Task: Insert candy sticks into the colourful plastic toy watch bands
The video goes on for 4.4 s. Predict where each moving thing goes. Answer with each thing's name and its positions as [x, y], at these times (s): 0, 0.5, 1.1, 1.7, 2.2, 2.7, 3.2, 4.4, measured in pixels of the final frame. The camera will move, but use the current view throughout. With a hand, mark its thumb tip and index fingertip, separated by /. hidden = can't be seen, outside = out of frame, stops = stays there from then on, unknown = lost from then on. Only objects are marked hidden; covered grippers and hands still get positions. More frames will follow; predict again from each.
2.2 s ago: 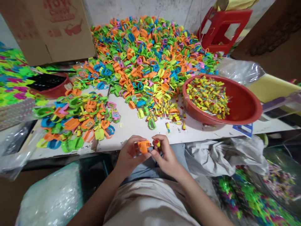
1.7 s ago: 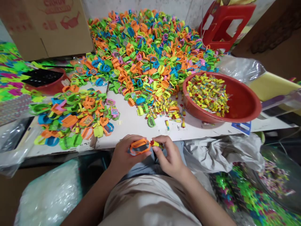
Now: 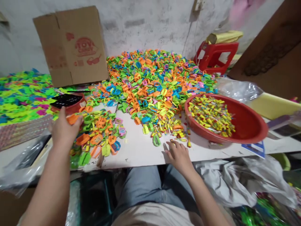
yellow toy watch band: [145, 129] [146, 128] [143, 151] [147, 159] [146, 162] [143, 166] [72, 120] hidden
yellow and red candy stick: [169, 147] [164, 151] [157, 155] [159, 160] [157, 161] [153, 168] hidden hidden
left hand: [84, 116]/[66, 107] [146, 127]/[147, 125] [147, 151]/[141, 148] [154, 164]/[147, 146] [152, 166]/[146, 148] [146, 166]/[146, 154] [77, 118]/[75, 113] [149, 123]/[148, 120]
right hand: [168, 150]/[167, 143] [173, 149]/[170, 147] [159, 155]/[155, 153] [162, 159]/[159, 160] [156, 165]/[156, 165] [150, 170]/[152, 163] [162, 141]/[161, 138] [163, 148]/[159, 145]

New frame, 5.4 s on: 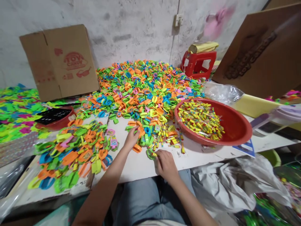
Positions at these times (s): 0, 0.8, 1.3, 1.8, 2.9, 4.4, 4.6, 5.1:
orange toy watch band: hidden hidden [137, 156] [137, 153] [144, 176] hidden hidden hidden
yellow and red candy stick: [155, 154] [155, 155] [156, 155] [162, 156] [158, 172] hidden hidden hidden
orange toy watch band: [137, 148] [137, 148] [137, 148] [137, 148] [137, 148] [137, 148] [137, 148] [132, 178]
left hand: [139, 130]/[139, 126] [145, 143]/[147, 134] [139, 141]/[139, 136] [136, 153]/[136, 154] [152, 180]/[147, 162] [109, 152]/[104, 142] [132, 159]/[133, 152] [142, 169]/[138, 160]
right hand: [157, 157]/[155, 155] [157, 157]/[155, 154] [158, 157]/[155, 154] [162, 158]/[160, 154] [158, 176]/[158, 173] [166, 156]/[163, 150] [163, 152]/[159, 145] [160, 147]/[156, 145]

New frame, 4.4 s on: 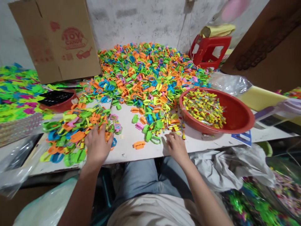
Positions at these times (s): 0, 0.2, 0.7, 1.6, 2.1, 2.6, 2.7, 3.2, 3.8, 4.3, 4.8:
orange toy watch band: [139, 145] [139, 145] [142, 148] [148, 160] [150, 159] [152, 161] [152, 163] [146, 157] [144, 159] [143, 162] [129, 147]
yellow and red candy stick: hidden hidden hidden [156, 158] [156, 157] [158, 159] [158, 161] [157, 159] [157, 159] [152, 159] [138, 145]
left hand: [113, 133]/[108, 124] [135, 141]/[135, 136] [145, 149]/[141, 142] [151, 161]/[152, 161] [148, 157]/[150, 167] [151, 160]/[153, 169] [151, 163]/[153, 171] [150, 164]/[146, 161] [149, 165]/[147, 153] [148, 165]/[144, 152] [131, 146]/[130, 142]
right hand: [167, 140]/[164, 135] [164, 137]/[161, 131] [162, 133]/[158, 131] [153, 160]/[151, 161] [151, 158]/[151, 161] [152, 160]/[153, 164] [152, 162]/[153, 166] [160, 159]/[159, 158] [159, 161]/[156, 159] [150, 166]/[153, 164] [149, 154]/[153, 145]

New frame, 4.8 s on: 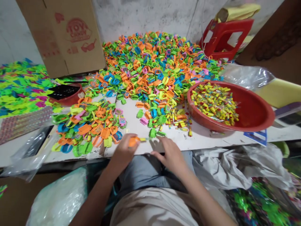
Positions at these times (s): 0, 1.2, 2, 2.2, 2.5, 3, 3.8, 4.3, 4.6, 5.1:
green toy watch band: [152, 132] [150, 136] [149, 148] [150, 150] [148, 150] [130, 133] hidden hidden hidden hidden
yellow and red candy stick: hidden [169, 132] [162, 148] [160, 150] [159, 151] [140, 133] hidden hidden hidden hidden
green toy watch band: [161, 134] [161, 134] [161, 134] [161, 134] [161, 134] [161, 134] [161, 134] [157, 137] [152, 141] [150, 145]
yellow and red candy stick: hidden hidden hidden hidden hidden hidden hidden [168, 140] [163, 144] [165, 145]
left hand: [135, 140]/[135, 136] [153, 138]/[147, 127] [157, 152]/[149, 138] [156, 153]/[150, 137] [155, 154]/[151, 139] [135, 135]/[133, 127] [147, 134]/[149, 127] [162, 140]/[160, 134] [157, 146]/[155, 135] [155, 149]/[155, 139]
right hand: [154, 149]/[157, 140] [169, 134]/[168, 134] [162, 151]/[161, 151] [157, 154]/[160, 154] [157, 153]/[160, 154] [157, 146]/[162, 135] [179, 132]/[179, 130] [173, 139]/[175, 140] [167, 145]/[166, 141] [167, 147]/[164, 143]

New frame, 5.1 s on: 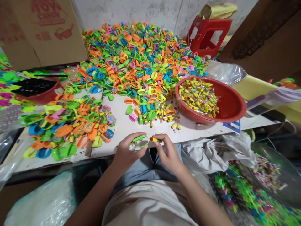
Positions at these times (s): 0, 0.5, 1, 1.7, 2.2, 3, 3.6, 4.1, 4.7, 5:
green toy watch band: [139, 142] [139, 144] [142, 149] hidden hidden hidden hidden hidden hidden hidden
yellow and red candy stick: [154, 140] [153, 143] [153, 151] hidden hidden hidden hidden hidden hidden hidden
green toy watch band: [141, 119] [141, 119] [141, 119] [141, 119] [141, 126] [141, 139] [139, 145] [139, 150] hidden hidden
yellow and red candy stick: hidden hidden hidden hidden hidden [152, 143] [152, 145] [152, 152] hidden hidden
left hand: [145, 145]/[144, 135] [145, 147]/[144, 136] [148, 148]/[148, 146] [106, 128]/[103, 123] [141, 119]/[143, 114] [147, 142]/[139, 134] [148, 149]/[143, 137] [148, 151]/[145, 140] [89, 120]/[80, 112] [93, 124]/[84, 114]
right hand: [156, 142]/[153, 139] [156, 145]/[152, 142] [150, 151]/[152, 151] [165, 133]/[165, 126] [161, 131]/[157, 126] [152, 145]/[151, 143] [153, 147]/[150, 146] [149, 153]/[151, 154] [156, 137]/[155, 129] [159, 134]/[157, 127]

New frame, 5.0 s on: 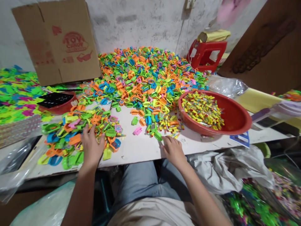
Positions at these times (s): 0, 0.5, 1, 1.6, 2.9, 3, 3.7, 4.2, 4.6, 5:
pink toy watch band: [137, 131] [139, 129] [143, 140] [147, 148] hidden hidden hidden hidden hidden hidden
yellow and red candy stick: hidden hidden [167, 138] [161, 150] hidden hidden hidden hidden hidden hidden
blue toy watch band: hidden hidden hidden [148, 120] [148, 120] [148, 120] [149, 117] [147, 119] [146, 149] [143, 153]
yellow and red candy stick: hidden hidden hidden hidden hidden hidden hidden [170, 138] [160, 149] [157, 154]
left hand: [104, 133]/[96, 125] [140, 130]/[139, 127] [141, 138]/[141, 141] [152, 152]/[141, 144] [108, 131]/[107, 128] [110, 133]/[110, 127] [149, 120]/[150, 115] [151, 122]/[146, 115] [151, 152]/[149, 141] [150, 157]/[148, 146]
right hand: [164, 145]/[162, 138] [168, 139]/[163, 132] [167, 140]/[166, 139] [160, 152]/[160, 150] [176, 145]/[176, 137] [176, 144]/[176, 136] [178, 139]/[176, 136] [171, 137]/[169, 137] [161, 150]/[159, 147] [158, 155]/[155, 153]

